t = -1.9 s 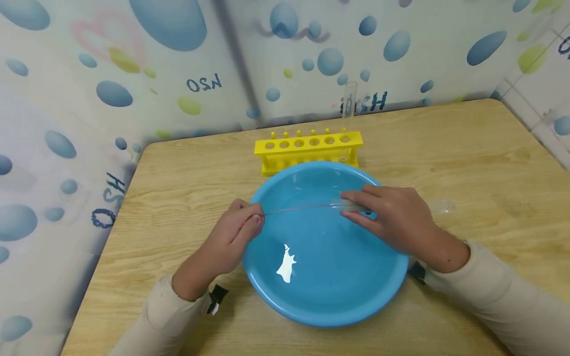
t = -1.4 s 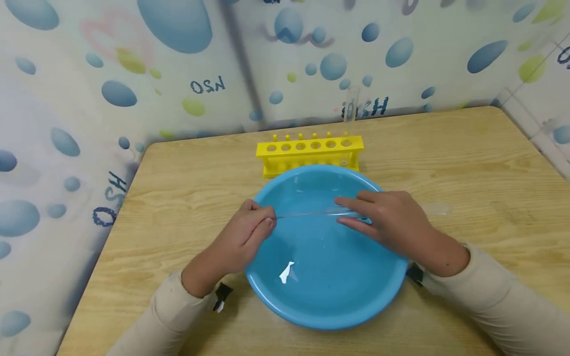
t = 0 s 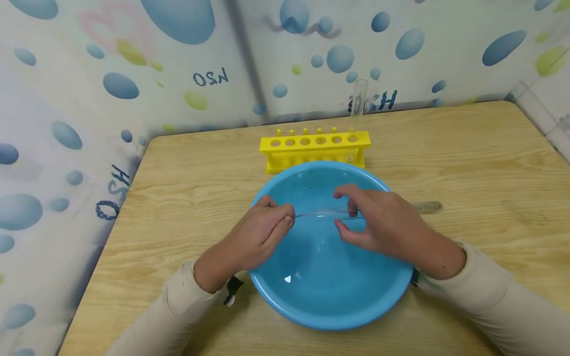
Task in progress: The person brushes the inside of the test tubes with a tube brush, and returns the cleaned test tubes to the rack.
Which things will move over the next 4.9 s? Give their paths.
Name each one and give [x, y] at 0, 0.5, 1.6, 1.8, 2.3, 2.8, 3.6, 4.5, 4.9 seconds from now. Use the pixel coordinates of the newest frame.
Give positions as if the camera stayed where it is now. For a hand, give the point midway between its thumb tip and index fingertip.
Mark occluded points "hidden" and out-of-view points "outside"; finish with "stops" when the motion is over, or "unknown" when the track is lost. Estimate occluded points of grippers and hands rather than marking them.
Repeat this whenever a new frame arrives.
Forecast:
clear glass test tube: [379, 211] [372, 211] [374, 208] [375, 208] [374, 207] [374, 208] [366, 212] stops
wire-handled tube brush: [355, 212] [348, 212] [348, 208] [347, 208] [347, 208] [346, 209] [342, 215] [337, 216] [329, 217]
left hand: [285, 224] [276, 223] [275, 218] [275, 215] [271, 218] [269, 221] [270, 228] [263, 227] [259, 229]

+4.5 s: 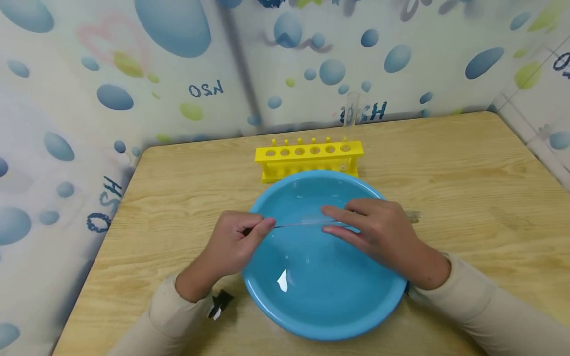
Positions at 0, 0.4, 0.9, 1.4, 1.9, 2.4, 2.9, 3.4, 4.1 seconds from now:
clear glass test tube: [361, 220] [361, 221] [360, 221] [361, 223] [361, 221] [364, 220] [371, 217] stops
wire-handled tube brush: [332, 222] [325, 224] [303, 226] [287, 229] [272, 230] [268, 228] [277, 223] [280, 220] [287, 220]
left hand: [260, 236] [256, 238] [233, 240] [212, 242] [198, 244] [195, 247] [206, 237] [210, 235] [217, 237]

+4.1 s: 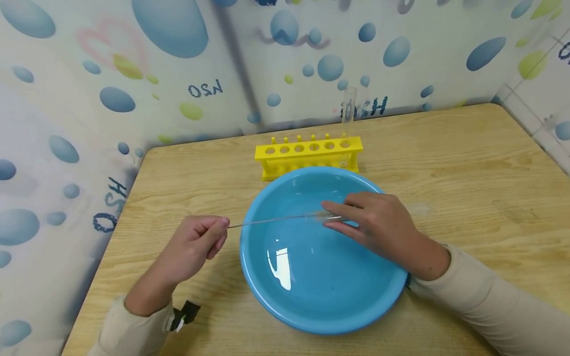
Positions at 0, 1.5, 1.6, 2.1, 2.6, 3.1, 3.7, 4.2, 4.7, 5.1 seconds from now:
wire-handled tube brush: [286, 218] [341, 217] [341, 216] [341, 217] [337, 219] [336, 220] [315, 220] [301, 224] [284, 228] [273, 230]
left hand: [217, 235] [271, 236] [270, 235] [270, 239] [264, 241] [264, 238] [245, 235] [233, 239] [217, 243] [204, 246]

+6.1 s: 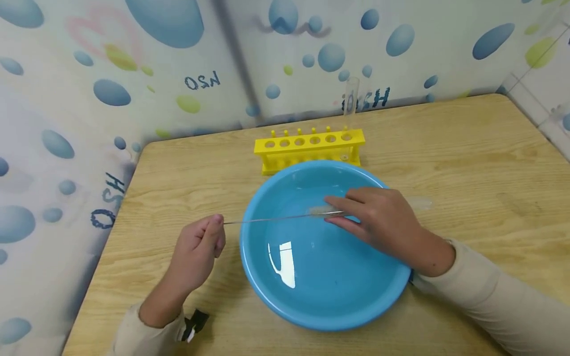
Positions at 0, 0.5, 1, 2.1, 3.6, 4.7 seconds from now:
wire-handled tube brush: [282, 218] [287, 216] [311, 215] [348, 211] [342, 214] [338, 213]
left hand: [214, 233] [218, 230] [242, 226] [276, 226] [269, 232] [265, 232]

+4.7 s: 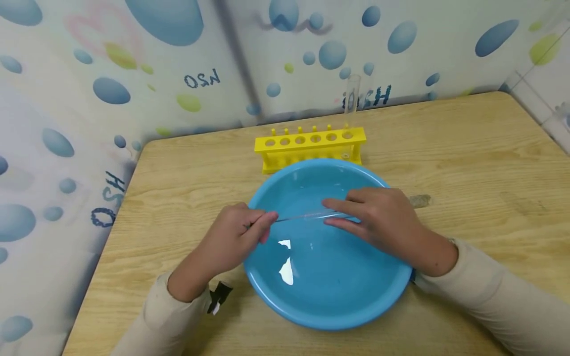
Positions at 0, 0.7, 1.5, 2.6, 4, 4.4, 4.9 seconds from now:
wire-handled tube brush: [338, 213] [306, 220] [278, 225] [277, 227] [279, 220] [303, 220] [343, 213]
left hand: [265, 231] [240, 237] [210, 241] [210, 243] [215, 244] [240, 243] [269, 239]

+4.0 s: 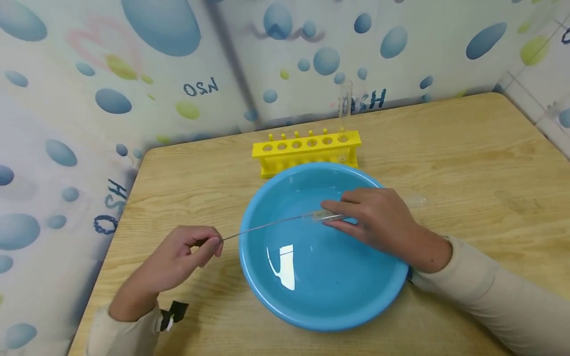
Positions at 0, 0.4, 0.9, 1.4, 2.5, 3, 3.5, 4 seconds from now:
wire-handled tube brush: [277, 222] [299, 223] [339, 215] [341, 211] [343, 213] [344, 209] [342, 210] [335, 214]
left hand: [214, 247] [239, 245] [267, 242] [269, 230] [276, 231] [271, 222] [270, 223] [267, 231]

